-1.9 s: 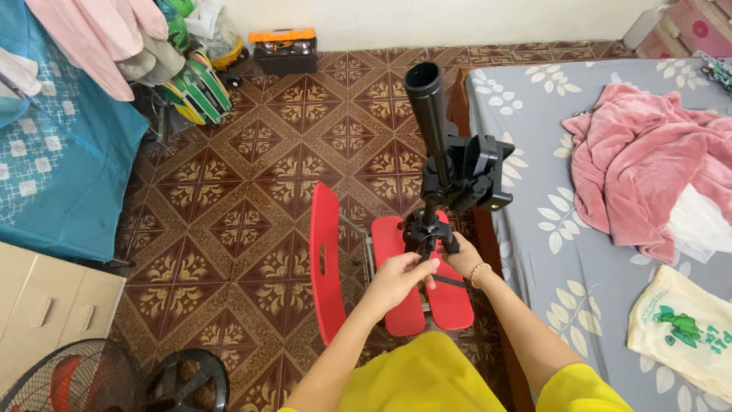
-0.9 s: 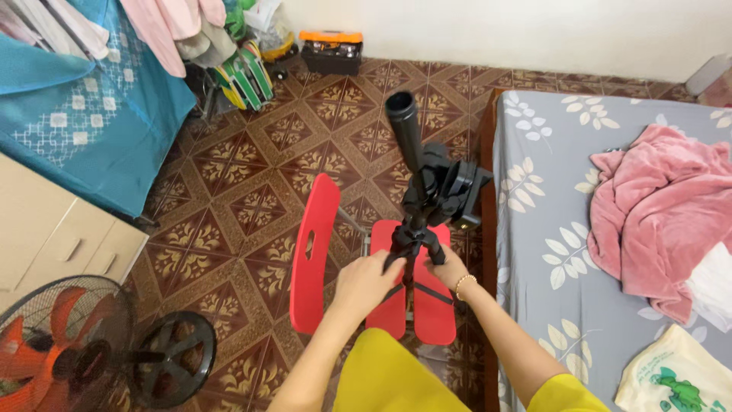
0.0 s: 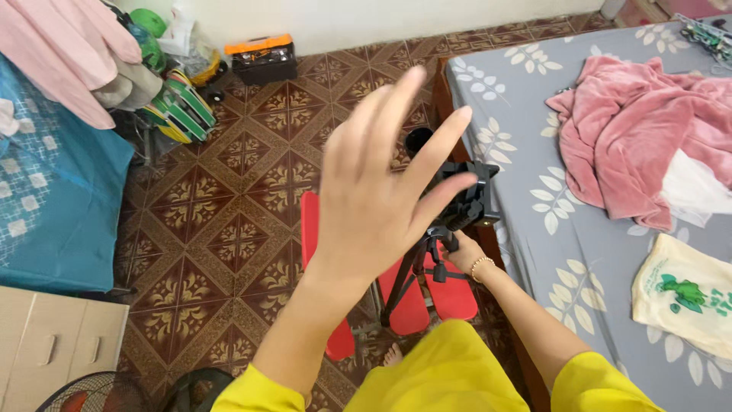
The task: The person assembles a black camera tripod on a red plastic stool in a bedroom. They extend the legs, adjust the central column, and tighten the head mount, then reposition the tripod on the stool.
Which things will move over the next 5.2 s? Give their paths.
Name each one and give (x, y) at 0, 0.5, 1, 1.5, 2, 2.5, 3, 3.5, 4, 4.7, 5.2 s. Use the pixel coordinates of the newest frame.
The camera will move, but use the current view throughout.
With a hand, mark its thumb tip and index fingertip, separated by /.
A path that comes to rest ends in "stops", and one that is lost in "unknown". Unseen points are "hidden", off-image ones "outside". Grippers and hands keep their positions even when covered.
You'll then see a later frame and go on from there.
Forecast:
black camera tripod: (435, 229) (432, 215) (511, 208) (448, 209) (441, 220) (424, 227) (432, 226) (438, 224) (438, 221) (456, 231) (441, 232)
left hand: (455, 176)/(442, 127) (422, 131)/(409, 130) (493, 125)/(478, 89) (447, 265)/(420, 257) (465, 263)/(465, 275) (431, 266)/(425, 279) (414, 261)/(408, 275) (461, 262)/(443, 260) (432, 256)/(419, 254) (474, 201)/(470, 178) (459, 206)/(466, 177)
right hand: (445, 257)/(447, 243) (453, 254)/(453, 233) (506, 199)/(485, 140) (494, 204)/(473, 153) (466, 232)/(469, 164) (444, 237)/(450, 177) (454, 240)/(460, 180) (456, 233)/(458, 179) (456, 243)/(456, 185) (448, 247)/(453, 185) (440, 250)/(444, 189)

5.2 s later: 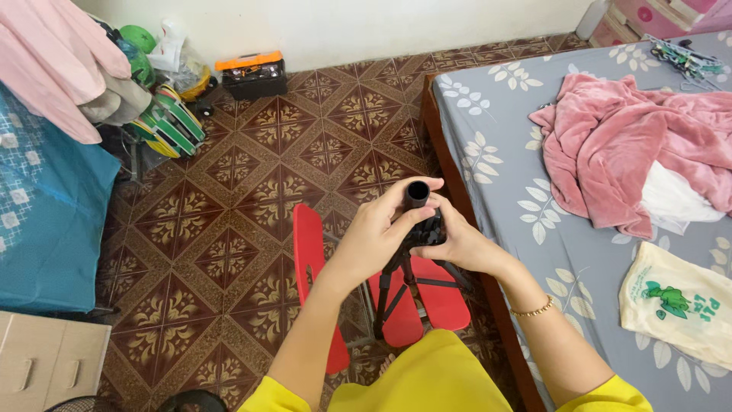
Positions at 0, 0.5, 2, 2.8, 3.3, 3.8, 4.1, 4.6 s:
black camera tripod: (414, 236) (437, 223) (429, 237) (448, 228) (458, 221) (435, 225) (399, 234) (385, 242)
left hand: (427, 209)/(433, 180) (449, 199)/(421, 173) (444, 214)/(432, 172) (469, 207)/(448, 176) (500, 201)/(465, 177) (439, 220)/(405, 176) (411, 246)/(369, 197) (407, 254)/(371, 189)
right hand: (415, 255)/(417, 195) (431, 247)/(426, 189) (426, 254)/(432, 193) (437, 252)/(441, 193) (449, 249)/(447, 191) (429, 250)/(429, 190) (404, 250)/(411, 181) (389, 260)/(398, 190)

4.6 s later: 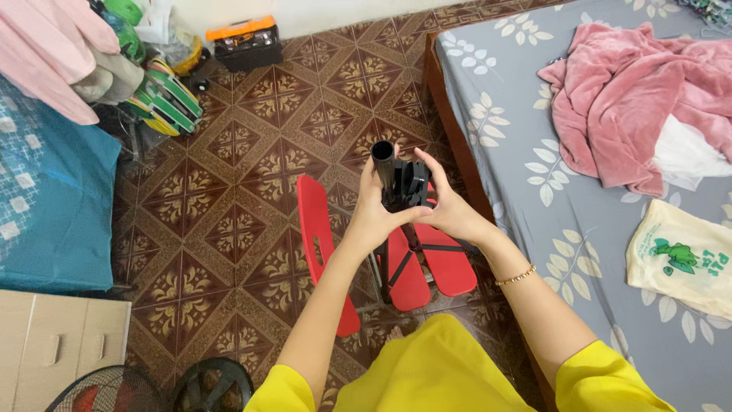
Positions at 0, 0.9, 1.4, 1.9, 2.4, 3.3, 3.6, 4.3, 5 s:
black camera tripod: (404, 201) (412, 187) (419, 189) (421, 184) (410, 185) (408, 187) (411, 190) (413, 187) (401, 190)
left hand: (426, 212)/(388, 148) (428, 181)/(406, 156) (440, 184)/(419, 158) (444, 176)/(423, 149) (434, 181)/(409, 151) (423, 208)/(371, 172) (403, 223)/(389, 224) (425, 216)/(406, 217) (398, 232)/(392, 224)
right hand: (408, 219)/(416, 149) (441, 213)/(433, 199) (435, 209)/(427, 191) (434, 204)/(428, 190) (427, 205)/(426, 194) (434, 205)/(430, 185) (434, 208)/(432, 189) (434, 206)/(431, 191) (429, 205)/(423, 188)

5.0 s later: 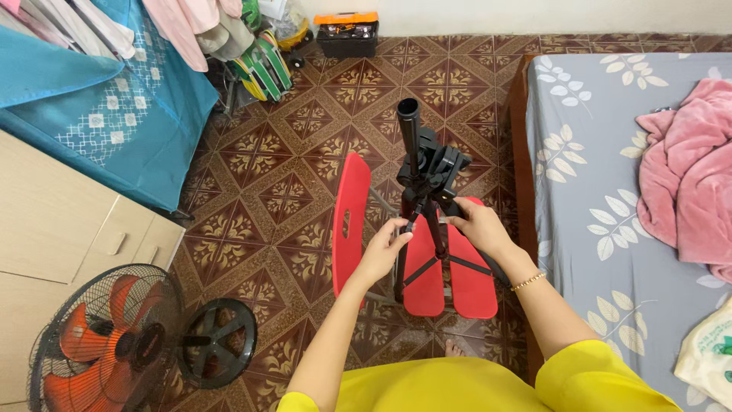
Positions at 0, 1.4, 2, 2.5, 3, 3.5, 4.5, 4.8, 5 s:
black camera tripod: (426, 197) (450, 198) (443, 196) (439, 198) (440, 197) (451, 200) (433, 199) (431, 198) (428, 195)
left hand: (410, 234)/(408, 227) (420, 223)/(424, 233) (430, 239)/(436, 242) (442, 240)/(442, 245) (422, 233)/(424, 239) (465, 239)/(456, 240) (441, 243)/(433, 245) (407, 229)/(399, 231) (406, 217)/(400, 221)
right hand: (448, 219)/(449, 201) (466, 228)/(472, 218) (460, 229)/(470, 224) (457, 229)/(458, 208) (462, 228)/(461, 208) (469, 230)/(467, 209) (454, 233)/(456, 218) stops

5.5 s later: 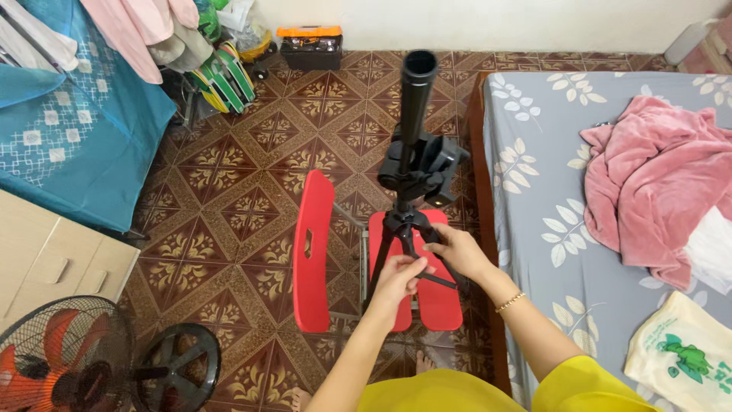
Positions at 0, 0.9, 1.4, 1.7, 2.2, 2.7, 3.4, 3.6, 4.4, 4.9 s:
black camera tripod: (406, 212) (397, 221) (398, 220) (403, 224) (395, 220) (396, 225) (381, 223) (384, 225) (428, 232) (427, 227)
left hand: (422, 259)/(415, 261) (408, 271)/(403, 274) (384, 262)/(380, 277) (413, 271)/(406, 292) (385, 264)/(377, 277) (368, 254)/(345, 257) (370, 249)/(348, 255) (360, 255)/(337, 257) (436, 271)/(424, 257) (415, 270)/(403, 248)
right hand: (427, 248)/(426, 229) (416, 255)/(419, 239) (411, 254)/(418, 237) (417, 260)/(421, 240) (410, 254)/(419, 230) (411, 255)/(418, 234) (405, 248)/(414, 238) (404, 250)/(412, 241) (434, 260)/(437, 245) (438, 254)/(447, 244)

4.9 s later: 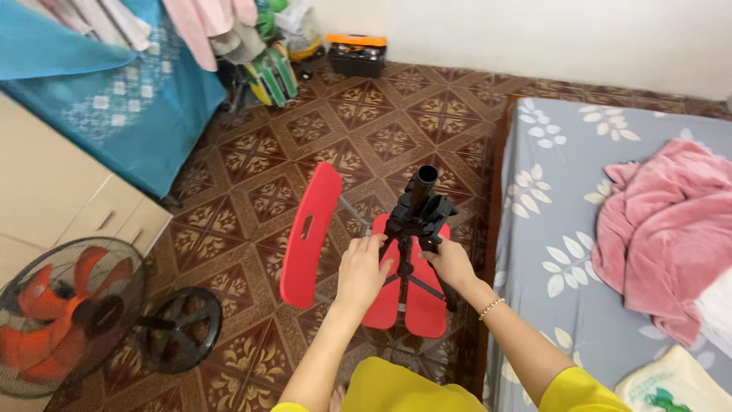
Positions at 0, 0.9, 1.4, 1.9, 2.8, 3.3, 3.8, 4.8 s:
black camera tripod: (412, 227) (400, 212) (396, 212) (403, 216) (397, 222) (397, 225) (399, 225) (402, 233)
left hand: (389, 262)/(382, 239) (418, 195)/(357, 149) (387, 167)/(395, 166) (402, 165)/(411, 159) (395, 173)/(405, 164) (393, 179)/(403, 170) (399, 181)/(410, 175) (398, 192)/(407, 177)
right hand: (421, 255)/(432, 248) (407, 238)/(414, 227) (410, 231)/(418, 213) (421, 175)/(415, 168) (413, 186)/(409, 180) (412, 188)/(409, 183) (416, 192)/(412, 190) (433, 213)/(431, 203)

